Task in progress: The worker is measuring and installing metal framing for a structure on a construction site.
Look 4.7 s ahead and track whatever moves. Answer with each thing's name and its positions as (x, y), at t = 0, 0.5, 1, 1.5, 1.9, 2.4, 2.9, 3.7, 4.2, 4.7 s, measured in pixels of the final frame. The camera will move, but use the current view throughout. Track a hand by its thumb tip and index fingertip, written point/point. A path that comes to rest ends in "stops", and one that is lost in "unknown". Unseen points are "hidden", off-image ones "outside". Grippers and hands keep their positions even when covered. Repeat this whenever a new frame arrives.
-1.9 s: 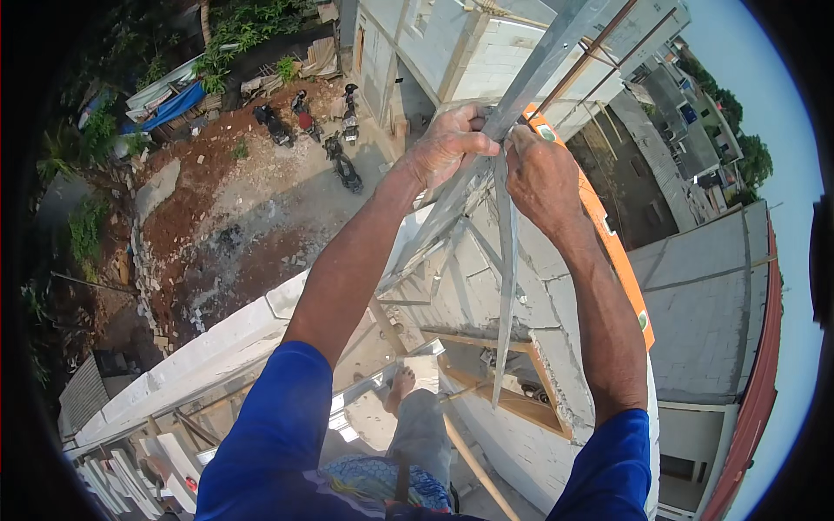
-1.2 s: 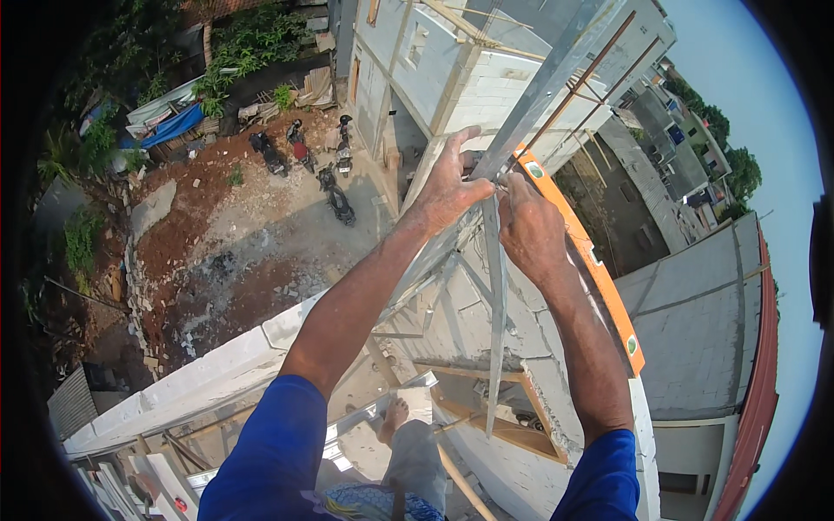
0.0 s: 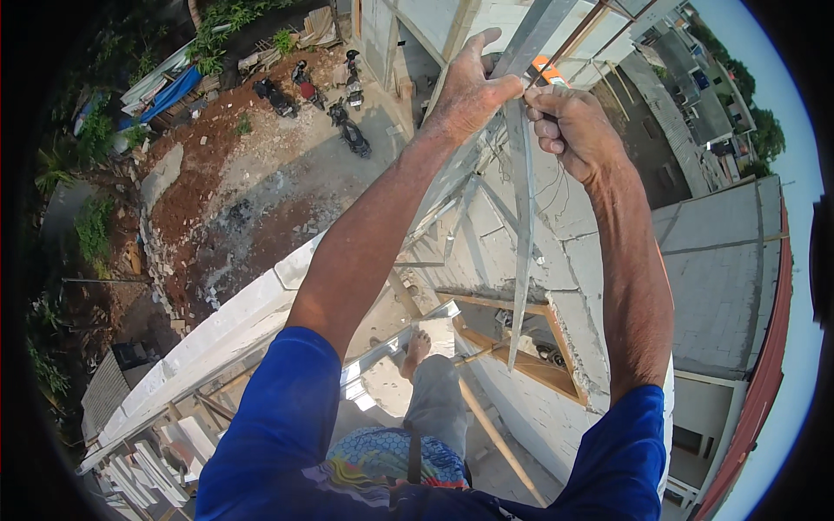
long galvanized metal post: (517, 59) (513, 54) (517, 54) (508, 57) (502, 66) (494, 65) (501, 63) (505, 62) (507, 69) (516, 72)
left hand: (521, 85)/(498, 33) (520, 80)/(497, 34) (528, 85)/(503, 36) (521, 86)/(507, 50) (516, 89)/(508, 51) (506, 87)/(501, 54) (515, 85)/(505, 51) (518, 84)/(506, 48) (516, 97)/(507, 60) (517, 103)/(515, 61)
right hand: (539, 88)/(534, 96) (559, 99)/(560, 89) (550, 117)/(548, 126) (540, 68)/(536, 72) (533, 93)/(543, 93) (551, 117)/(551, 120) (559, 114)/(564, 127) (531, 106)/(539, 106) (542, 99)/(536, 110) (544, 91)/(548, 106)

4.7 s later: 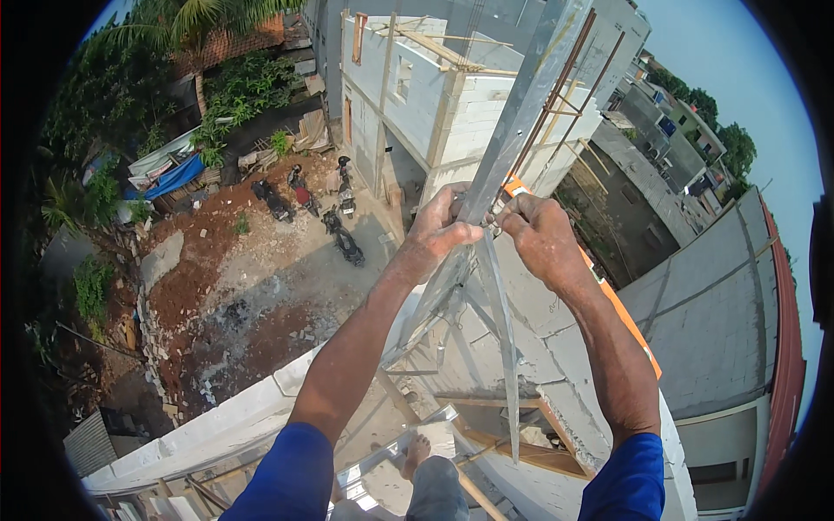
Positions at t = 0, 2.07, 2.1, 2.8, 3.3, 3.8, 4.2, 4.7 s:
left hand: (478, 233)/(478, 189) (487, 221)/(478, 188) (489, 218)/(480, 185) (490, 222)/(481, 189) (490, 220)/(480, 186) (488, 223)/(479, 185) (477, 210)/(476, 180) (435, 179)/(472, 176)
right hand: (502, 215)/(509, 226) (519, 229)/(514, 220) (522, 227)/(516, 218) (504, 228)/(508, 217) (506, 226)/(503, 234) (516, 241)/(504, 226) (502, 228)/(508, 237) (501, 228)/(504, 235)

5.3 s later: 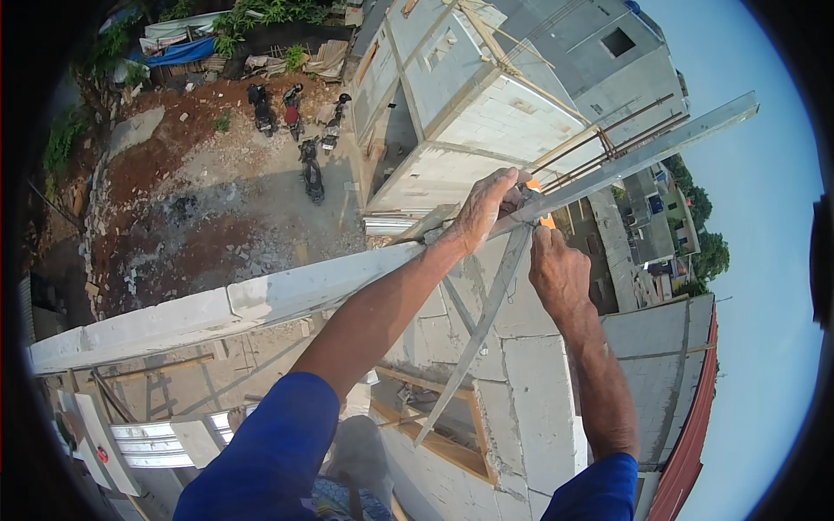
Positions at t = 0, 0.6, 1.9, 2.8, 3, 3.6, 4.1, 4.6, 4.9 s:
orange spirit level: (545, 219) (545, 219) (545, 219) (566, 298) (587, 308) (581, 394) (343, 185) (460, 184) (473, 199)
left hand: (513, 170)/(529, 179) (526, 221)/(522, 208) (254, 370)/(254, 358) (208, 404)/(202, 391) (205, 398)/(200, 384) (327, 425)/(332, 369) (361, 206)/(375, 197) (449, 197)/(443, 192) (461, 206)/(456, 200)
right hand: (541, 243)/(544, 243) (538, 235)/(546, 239) (597, 239)/(590, 258) (553, 317)/(574, 297) (574, 325)/(597, 308) (533, 464)/(529, 434) (425, 374)/(442, 342) (376, 451)/(382, 445) (406, 438)/(411, 433)

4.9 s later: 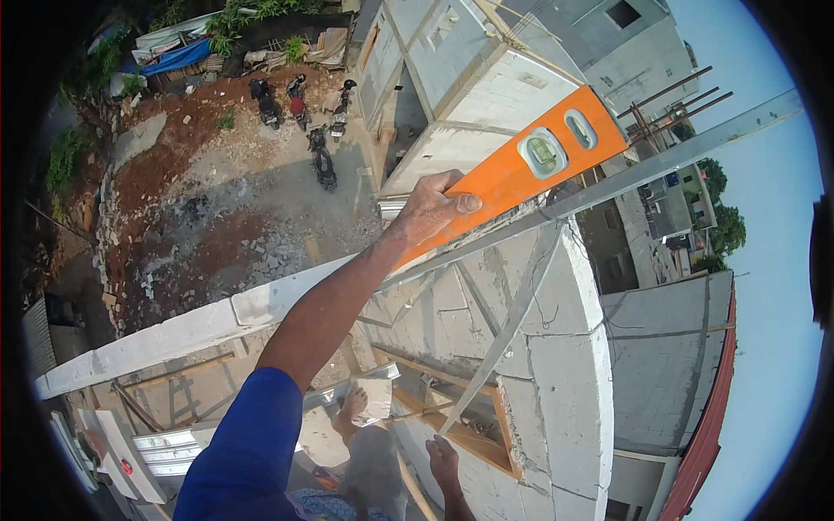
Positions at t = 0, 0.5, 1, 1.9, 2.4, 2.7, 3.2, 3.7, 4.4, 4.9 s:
orange spirit level: (493, 186) (498, 194) (488, 201) (497, 202) (499, 203) (500, 203) (496, 203) (496, 202) (497, 201) (506, 211)
left hand: (481, 200)/(474, 189) (496, 205)/(487, 198) (484, 206)/(480, 203) (475, 214)/(483, 197) (475, 213)/(485, 199) (478, 216)/(486, 198) (478, 216)/(483, 196) (476, 215)/(483, 198) (478, 216)/(482, 201) (473, 225)/(473, 203)
right hand: (429, 441)/(434, 434) (420, 449)/(427, 441) (420, 448)/(426, 441) (429, 440)/(436, 433) (433, 430)/(438, 421) (456, 414)/(461, 407) (523, 326)/(545, 313) (515, 312)/(522, 310) (516, 314)/(521, 313) (520, 318)/(525, 319)

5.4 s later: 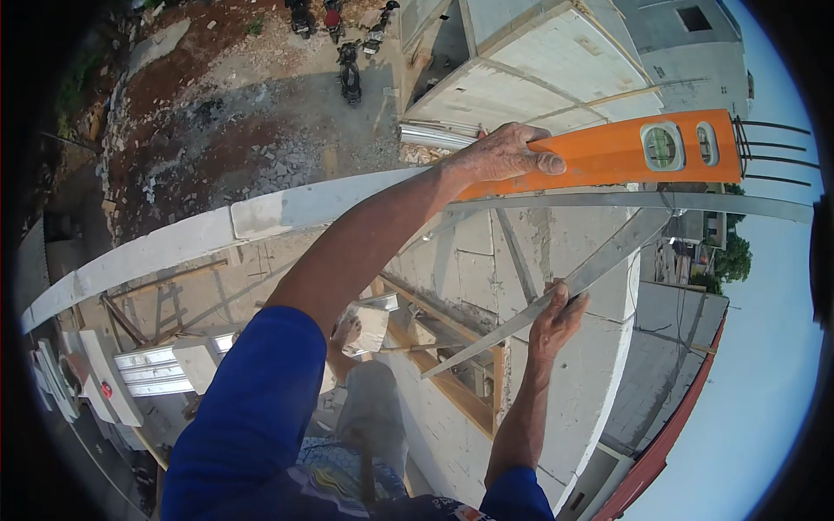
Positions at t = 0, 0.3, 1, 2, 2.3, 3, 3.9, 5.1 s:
orange spirit level: (586, 158) (575, 160) (569, 158) (582, 161) (569, 161) (460, 44) (60, 250) (132, 383)
narrow metal brace strip: (554, 297) (551, 297) (546, 298) (547, 297) (544, 296) (548, 298) (540, 306) (496, 302)
long galvanized metal post: (665, 201) (656, 202) (660, 201) (673, 206) (661, 203) (641, 215) stops
left hand: (555, 168)/(539, 143) (545, 172)/(535, 139) (550, 165)/(542, 153) (551, 169)/(545, 145) (548, 172)/(541, 149) (442, 43)/(463, 50) (64, 295)/(80, 280) (127, 376)/(138, 388)
right hand: (566, 283)/(563, 284) (557, 285)/(559, 285) (550, 287)/(554, 284) (556, 287)/(562, 284) (551, 286)/(558, 282) (560, 281)/(562, 280) (567, 275)/(568, 275) (333, 439)/(343, 438)

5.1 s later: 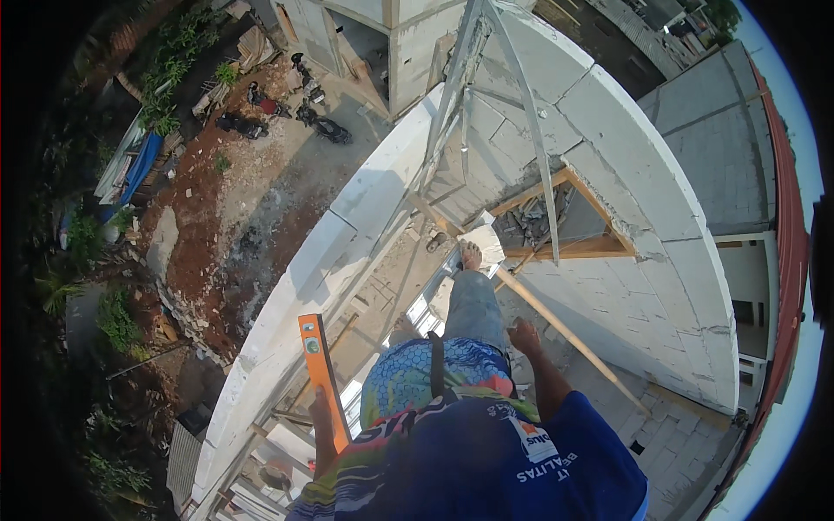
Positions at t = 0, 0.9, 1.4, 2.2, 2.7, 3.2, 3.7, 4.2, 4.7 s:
orange spirit level: (326, 388) (307, 375) (308, 345) (321, 322) (400, 302) (415, 300) (329, 301) (318, 151) outside
left hand: (319, 382)/(333, 392) (305, 364)/(317, 374) (316, 341)/(325, 353) (319, 314)/(322, 335) (398, 304)/(374, 305) (393, 308)/(387, 306) (300, 293)/(332, 297) (336, 118)/(347, 111) outside
right hand: (508, 325)/(515, 320) (478, 331)/(483, 331) (485, 330)/(491, 330) (506, 318)/(510, 318) (463, 302)/(469, 275) (455, 314)/(453, 289) (597, 97)/(581, 98) (503, 2)/(489, 14) (491, 11)/(488, 18)

